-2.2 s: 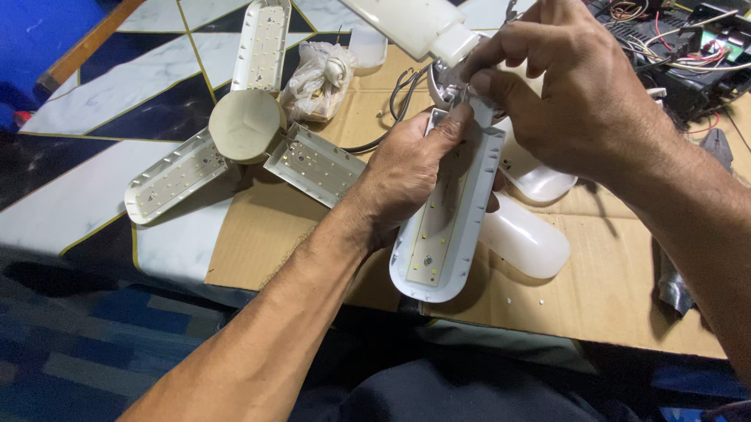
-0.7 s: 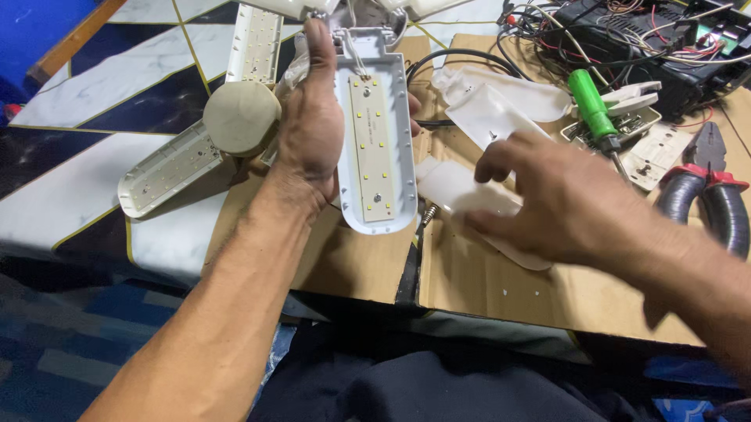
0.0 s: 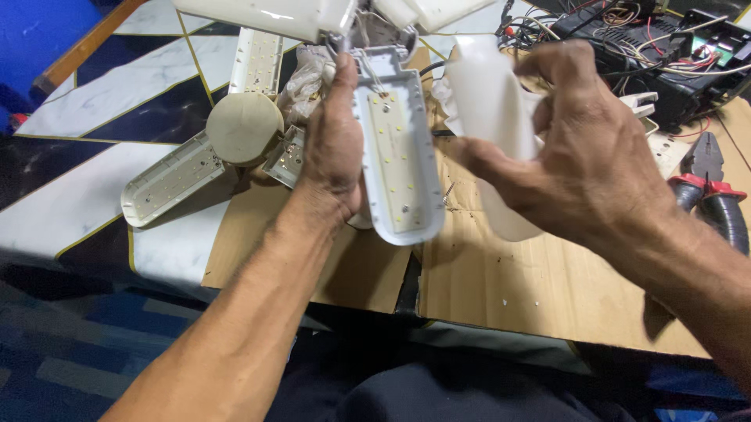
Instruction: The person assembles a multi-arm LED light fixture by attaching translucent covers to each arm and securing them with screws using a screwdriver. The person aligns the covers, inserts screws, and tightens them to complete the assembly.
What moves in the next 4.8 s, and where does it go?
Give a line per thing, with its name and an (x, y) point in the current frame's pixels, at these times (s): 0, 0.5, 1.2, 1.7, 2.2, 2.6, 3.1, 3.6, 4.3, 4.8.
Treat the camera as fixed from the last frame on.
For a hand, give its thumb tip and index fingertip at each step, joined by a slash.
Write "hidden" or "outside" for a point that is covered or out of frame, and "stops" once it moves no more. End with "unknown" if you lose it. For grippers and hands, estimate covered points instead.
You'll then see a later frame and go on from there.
three-arm LED light fixture with metal screw base: (378, 33) (409, 46) (416, 46) (411, 43) (434, 41) (440, 39) (431, 32) (414, 27) (398, 36) (384, 39)
translucent white arm cover: (495, 131) (447, 153) (452, 153) (442, 152) (463, 158) (456, 159) (449, 154) (444, 140) (432, 144) (424, 160)
left hand: (336, 51)/(408, 73) (378, 71)/(436, 72) (381, 85)/(436, 79) (401, 63)/(448, 76) (415, 75)/(467, 86) (416, 68)/(462, 78) (407, 51)/(475, 82) (394, 46)/(443, 66) (411, 66)/(431, 66) (395, 36)/(411, 56)
right hand: (469, 151)/(537, 70) (412, 169)/(459, 67) (419, 176)/(467, 78) (417, 173)/(455, 82) (468, 80)/(473, 116) (466, 82)/(470, 107) (458, 106)/(456, 141) (458, 134)/(448, 162) (454, 196)/(447, 208) (456, 216)/(449, 225)

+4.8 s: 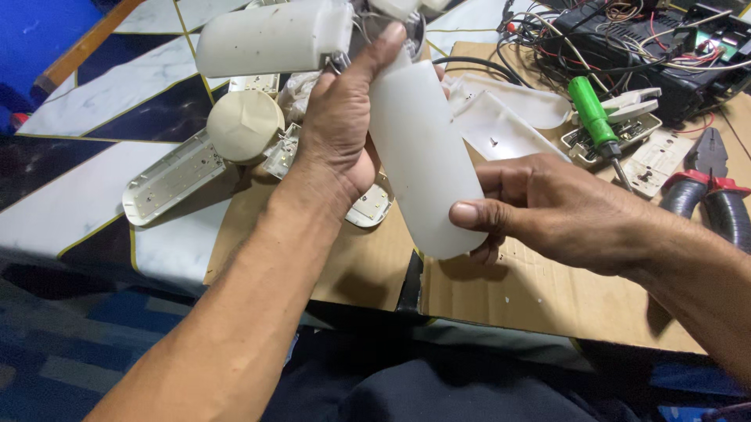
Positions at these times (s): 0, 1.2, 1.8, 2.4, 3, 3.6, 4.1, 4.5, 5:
three-arm LED light fixture with metal screw base: (385, 35) (391, 49) (406, 59) (421, 59) (454, 57) (461, 62) (467, 65) (478, 66) (467, 54)
translucent white arm cover: (425, 157) (429, 163) (427, 180) (441, 181) (457, 197) (452, 203) (457, 205) (469, 210) (461, 202)
white three-pronged hub cap: (630, 103) (630, 103) (621, 108) (686, 21) (461, 45) (464, 45) (469, 56) (473, 53) (466, 43)
left hand: (396, 32)/(412, 52) (410, 52)/(427, 63) (420, 68)/(437, 79) (417, 86)/(463, 87) (430, 76)/(461, 95) (445, 75)/(476, 82) (462, 79)/(468, 94) (417, 63)/(460, 70) (427, 52)/(461, 69)
right hand: (458, 214)/(450, 223) (456, 193)/(449, 214) (630, 103)/(649, 101) (719, 34)/(695, 44) (504, 54)/(509, 49) (487, 86)/(513, 67) (481, 90)/(490, 37) (482, 84)/(479, 42) (496, 57)/(534, 31)

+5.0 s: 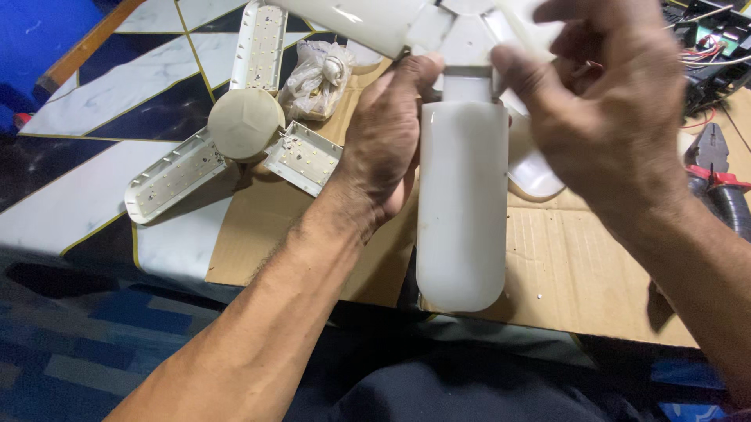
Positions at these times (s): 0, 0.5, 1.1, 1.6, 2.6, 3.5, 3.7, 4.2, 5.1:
three-arm LED light fixture with metal screw base: (467, 54) (461, 49) (451, 49) (448, 50) (456, 37) (448, 58) (441, 64) (451, 65) (410, 79)
translucent white arm cover: (462, 202) (451, 202) (447, 202) (458, 190) (468, 183) hidden hidden hidden hidden
white three-pronged hub cap: (467, 42) (465, 38) (454, 42) (452, 46) (462, 28) hidden hidden hidden hidden
left hand: (427, 52)/(461, 68) (453, 37)/(470, 43) (441, 19)/(459, 36) (418, 26)/(445, 32) outside/(410, 13) (410, 50)/(433, 63) (409, 61)/(428, 83) (423, 70)/(437, 88) (413, 97)/(418, 91)
right hand: (497, 57)/(535, 30) (510, 57)/(507, 80) (496, 58)/(495, 81) (489, 59)/(495, 70) (515, 35)/(513, 54) (518, 77)/(519, 55) (522, 62)/(509, 82) (495, 73)/(486, 93) (518, 166)/(511, 154)

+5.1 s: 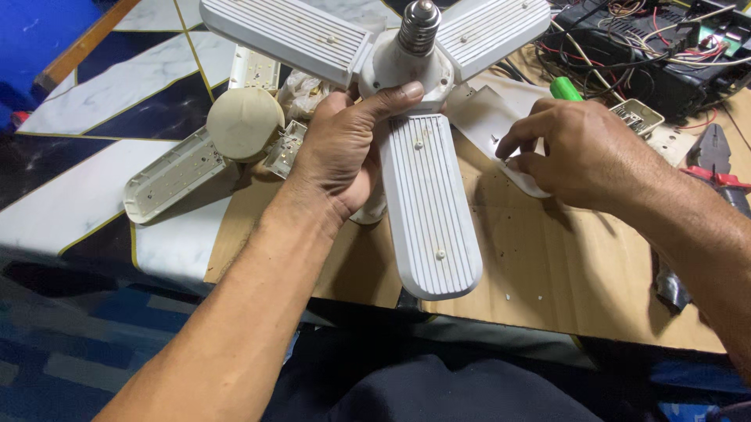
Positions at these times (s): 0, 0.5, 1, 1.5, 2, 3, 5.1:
three-arm LED light fixture with metal screw base: (408, 75) (415, 73) (433, 83) (439, 88) (423, 92) (393, 95) (384, 90)
green-handled screwdriver: (567, 91) (567, 91) hidden hidden hidden (578, 37) (514, 57)
small dark screw: (494, 140) (485, 123) (472, 102) (468, 109) (463, 104) hidden hidden
left hand: (412, 93)/(416, 87) (417, 96)/(424, 89) (439, 110)/(440, 85) (453, 121)/(450, 101) (455, 114)/(442, 96) (426, 118)/(408, 102) (426, 113)/(384, 88)
right hand: (517, 163)/(510, 151) (509, 139)/(512, 135) (481, 96)/(484, 93) (484, 92)/(485, 104) (509, 86)/(505, 98) outside/(608, 22) (579, 5)/outside

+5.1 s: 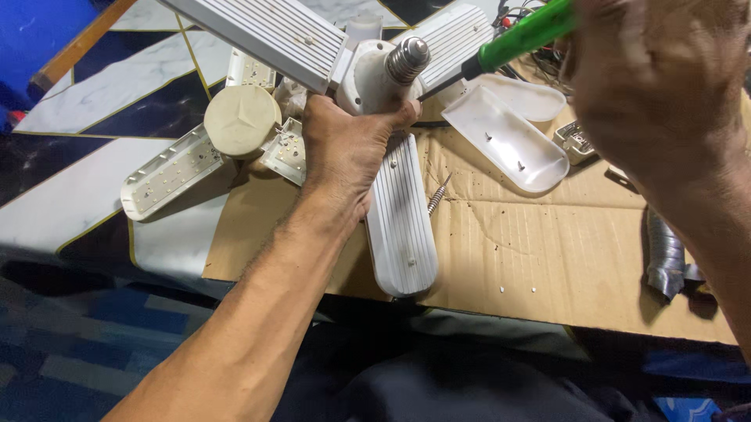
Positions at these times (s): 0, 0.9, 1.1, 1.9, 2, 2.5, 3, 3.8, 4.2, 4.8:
three-arm LED light fixture with metal screw base: (380, 84) (371, 82) (369, 84) (370, 82) (367, 83) (370, 80) (370, 78) (366, 74) (367, 70) (363, 66)
green-handled screwdriver: (507, 47) (496, 54) (498, 65) (490, 56) (483, 60) (489, 55) (495, 58) (491, 53) (494, 53) (489, 48)
left hand: (421, 107)/(380, 83) (400, 114)/(377, 97) (397, 117)/(383, 103) (393, 118)/(375, 104) (391, 115)/(369, 100) (393, 113)/(358, 95) (394, 113)/(368, 94) (392, 111)/(365, 80) (394, 108)/(366, 74) (391, 101)/(359, 67)
right hand: outside outside/(570, 17) (558, 11)/(570, 18) (547, 11)/(554, 31) (532, 21)/(547, 41) outside/(562, 40) outside/(574, 27) outside/(557, 25) (548, 3)/(561, 37) (536, 34)/(551, 22)

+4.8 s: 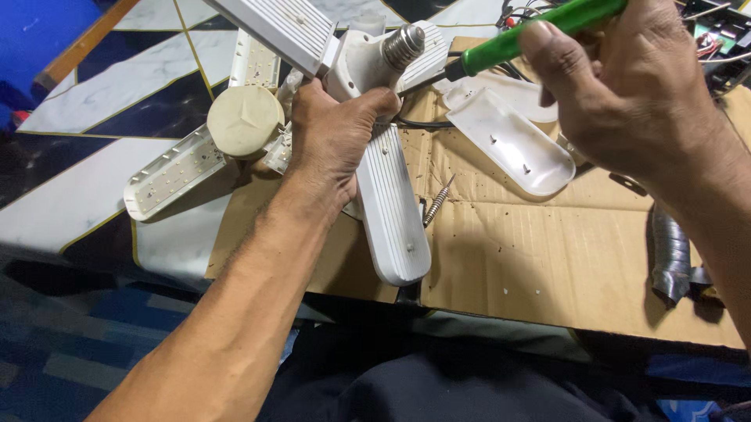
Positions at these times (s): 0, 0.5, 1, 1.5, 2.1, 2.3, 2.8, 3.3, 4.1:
three-arm LED light fixture with metal screw base: (366, 68) (379, 67) (385, 69) (386, 74) (382, 73) (385, 68) (380, 59) (394, 66) (383, 62)
green-handled screwdriver: (493, 52) (505, 48) (512, 48) (516, 50) (515, 53) (517, 45) (598, 9) (531, 82) (572, 68)
left hand: (394, 104)/(363, 69) (409, 104)/(379, 70) (414, 107)/(385, 73) (414, 112)/(382, 70) (412, 110)/(384, 78) (413, 108)/(389, 75) (395, 75)/(395, 65) (348, 52)/(350, 44) (325, 54)/(405, 39)
right hand: (540, 38)/(555, 26) (572, 6)/(566, 27) outside/(566, 36) outside/(582, 25) outside/(571, 26) outside/(567, 29) outside/(615, 3) (483, 130)/(499, 47) (533, 100)/(532, 96)

